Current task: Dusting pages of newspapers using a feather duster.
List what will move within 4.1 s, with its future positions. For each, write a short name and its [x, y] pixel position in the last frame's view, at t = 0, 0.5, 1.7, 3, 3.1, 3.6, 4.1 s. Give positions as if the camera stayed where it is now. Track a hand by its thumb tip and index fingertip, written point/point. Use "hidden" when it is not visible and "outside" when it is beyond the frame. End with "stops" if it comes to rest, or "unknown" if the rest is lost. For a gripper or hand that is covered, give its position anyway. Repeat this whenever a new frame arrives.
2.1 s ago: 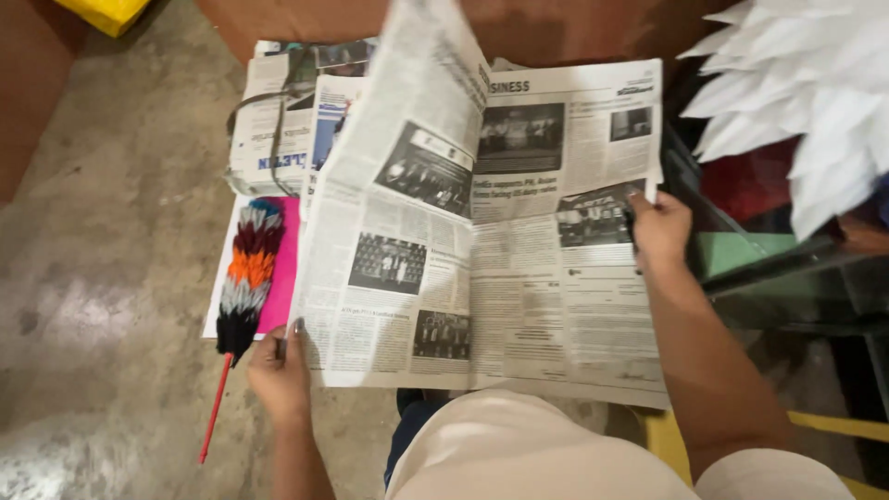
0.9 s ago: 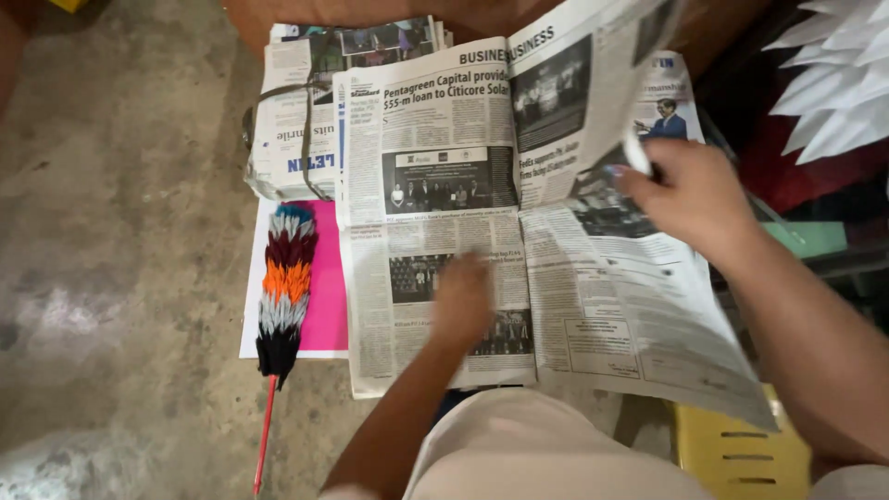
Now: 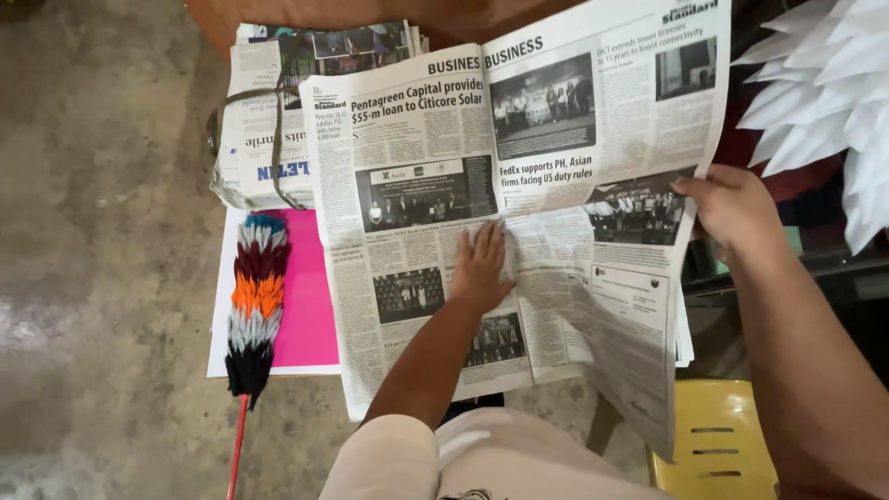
multicolored feather duster with red handle: [253, 328] [253, 328] [433, 347] [441, 236] [459, 231] [407, 192] [371, 155]
left hand: [511, 283]/[499, 238] [461, 297]/[443, 253] [412, 471]/[402, 462] [387, 367]/[385, 343] [388, 334]/[386, 317] [346, 291]/[340, 275] [416, 281]/[416, 261]
right hand: [681, 187]/[677, 184] [693, 213]/[695, 207] [512, 401]/[489, 373] [520, 404]/[494, 381] [520, 406]/[494, 380] [517, 408]/[494, 375] [493, 348]/[484, 308]

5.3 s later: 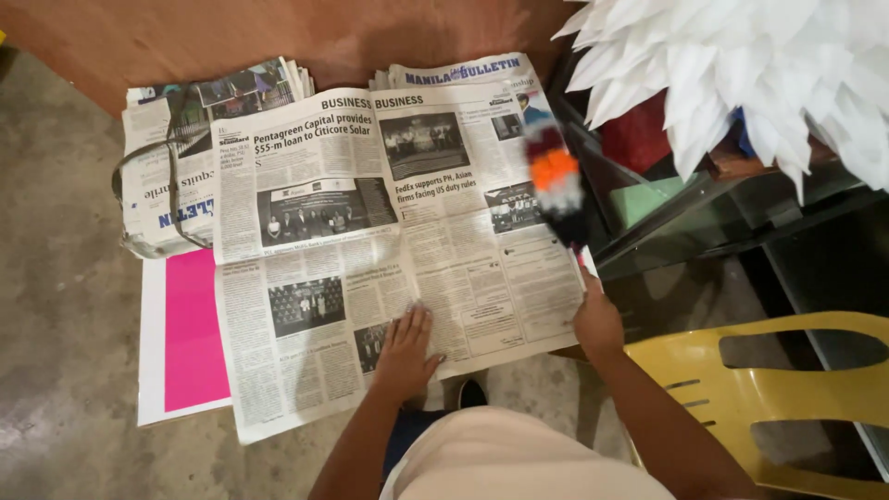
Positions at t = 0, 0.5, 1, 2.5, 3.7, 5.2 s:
multicolored feather duster with red handle: [561, 197] [579, 275] [565, 255] [165, 348] stops
left hand: [443, 357]/[429, 313] [444, 349]/[422, 310] [444, 347]/[419, 308] [423, 339]/[436, 310] [533, 252]/[521, 254] [228, 359]/[205, 344]
right hand: [582, 306]/[578, 280] [620, 392]/[613, 362] [609, 373]/[604, 337] [586, 311]/[596, 305] [527, 318]/[526, 317] [534, 163]/[534, 152]

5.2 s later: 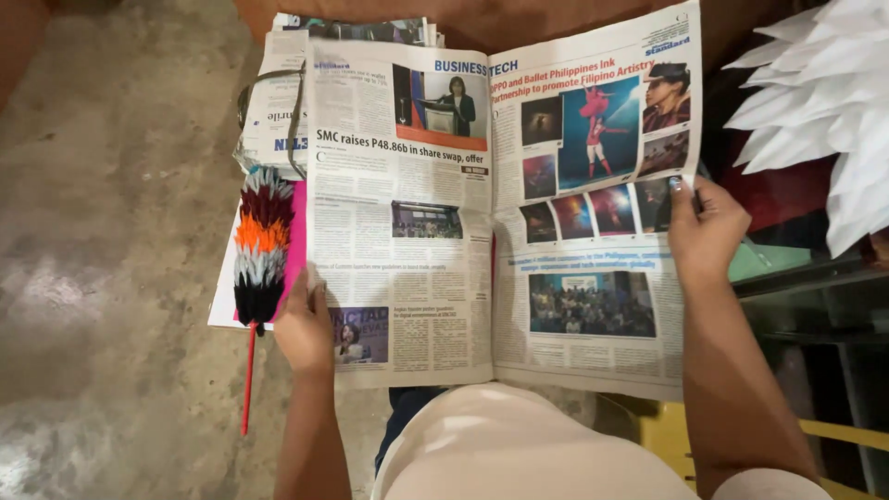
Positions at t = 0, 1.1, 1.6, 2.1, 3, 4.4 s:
left hand: [318, 290]/[302, 270] [307, 269]/[302, 281] [302, 265]/[317, 259] [320, 270]/[349, 269] [318, 266]/[308, 260] [254, 351]/[223, 345]
right hand: [683, 191]/[686, 180] [624, 169]/[628, 164] [641, 155]/[630, 159] [643, 177]/[630, 171] [646, 162]/[642, 166] [528, 350]/[524, 316]

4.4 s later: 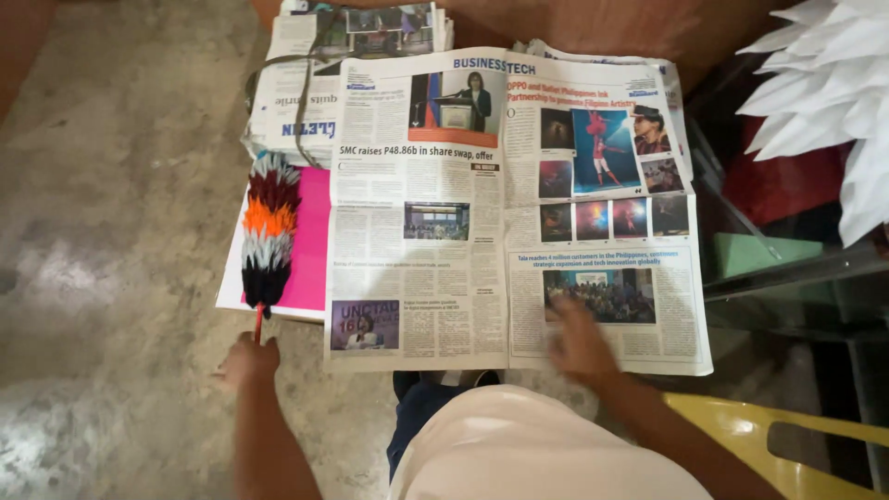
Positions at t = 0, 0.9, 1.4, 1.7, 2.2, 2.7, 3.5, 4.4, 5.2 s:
multicolored feather duster with red handle: [267, 251] [357, 338] [360, 349] [315, 271] [416, 170] [325, 127] [574, 188] [641, 225] [682, 286]
left hand: [274, 339]/[244, 334] [353, 416]/[346, 410] [346, 427]/[343, 421] [320, 357]/[310, 341] [364, 252]/[362, 241] [330, 227]/[331, 226] [539, 350]/[555, 301] [543, 365]/[545, 304] [544, 361]/[547, 303]
right hand: [552, 342]/[547, 309] [507, 363]/[486, 332] [509, 363]/[489, 331] [509, 364]/[488, 331] [515, 362]/[496, 326] [512, 347]/[505, 321] [621, 292]/[616, 253] [670, 352]/[666, 313] [697, 404]/[701, 373]

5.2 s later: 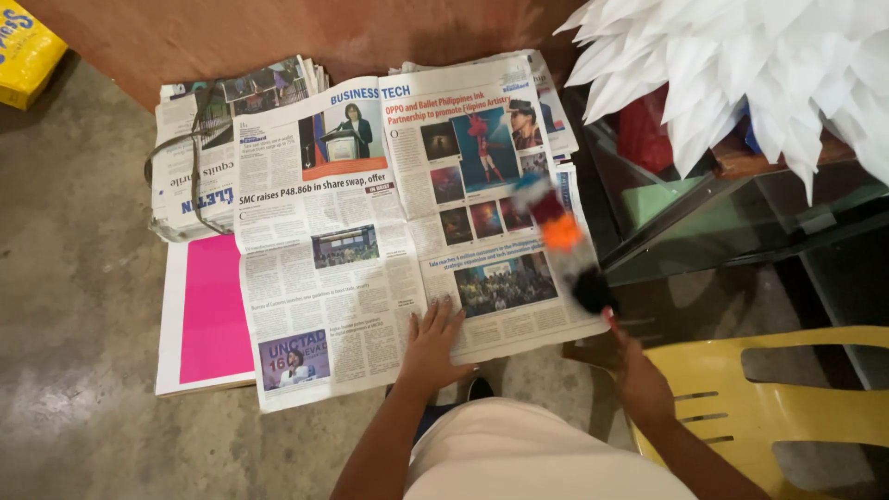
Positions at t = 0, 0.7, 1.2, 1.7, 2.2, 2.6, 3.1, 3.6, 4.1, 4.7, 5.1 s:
open Manila Standard newspaper: [408, 225] [408, 225] [408, 225] [411, 230] [397, 217] [397, 231] [396, 231] [393, 235] [391, 236] [374, 241] [363, 244]
multicolored feather duster with red handle: [575, 261] [272, 293] [178, 338] stops
left hand: [472, 368]/[460, 311] [301, 365]/[292, 348] [186, 392]/[160, 388] [433, 363]/[445, 334] [439, 321]/[445, 314] [451, 238]/[446, 240] [414, 262]/[414, 265] [426, 269]/[419, 272] [430, 273]/[423, 276] [397, 284]/[389, 287] [384, 290]/[380, 290]
right hand: [618, 368]/[617, 338] [477, 314]/[467, 291] [572, 313]/[603, 303] [591, 320]/[605, 318] [520, 297]/[529, 284] [427, 340]/[430, 340] [443, 281]/[442, 237] [428, 295]/[424, 260] [429, 303]/[422, 265] [407, 321]/[392, 287] [398, 322]/[383, 288]

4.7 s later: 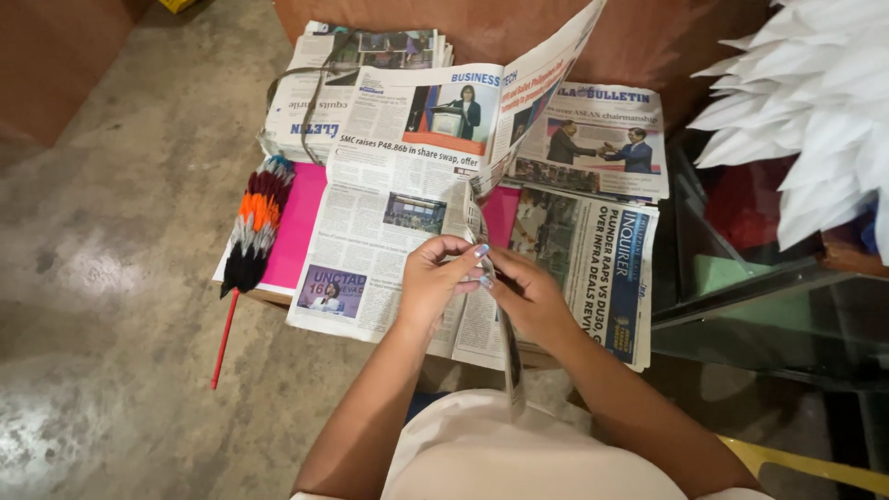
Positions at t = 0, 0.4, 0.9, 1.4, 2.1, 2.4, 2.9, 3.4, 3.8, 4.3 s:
open Manila Standard newspaper: [461, 211] [450, 211] [446, 212] [435, 209] [426, 206] [425, 205] [452, 214] [490, 209] [492, 224] [487, 234]
left hand: [481, 250]/[471, 251] [468, 251]/[460, 252] [459, 252]/[453, 253] [462, 256]/[455, 256] [468, 263]/[460, 258] [478, 268]/[464, 261] [399, 238]/[399, 232] [318, 224]/[316, 229] [322, 225]/[321, 230] [274, 239]/[238, 225]
right hand: [481, 285]/[479, 249] [472, 283]/[470, 248] [473, 273]/[462, 249] [484, 274]/[475, 255] [490, 271]/[462, 234] [482, 281]/[464, 238] [577, 241]/[569, 210] [675, 260]/[689, 242] [664, 278]/[681, 266] [645, 306]/[684, 290]

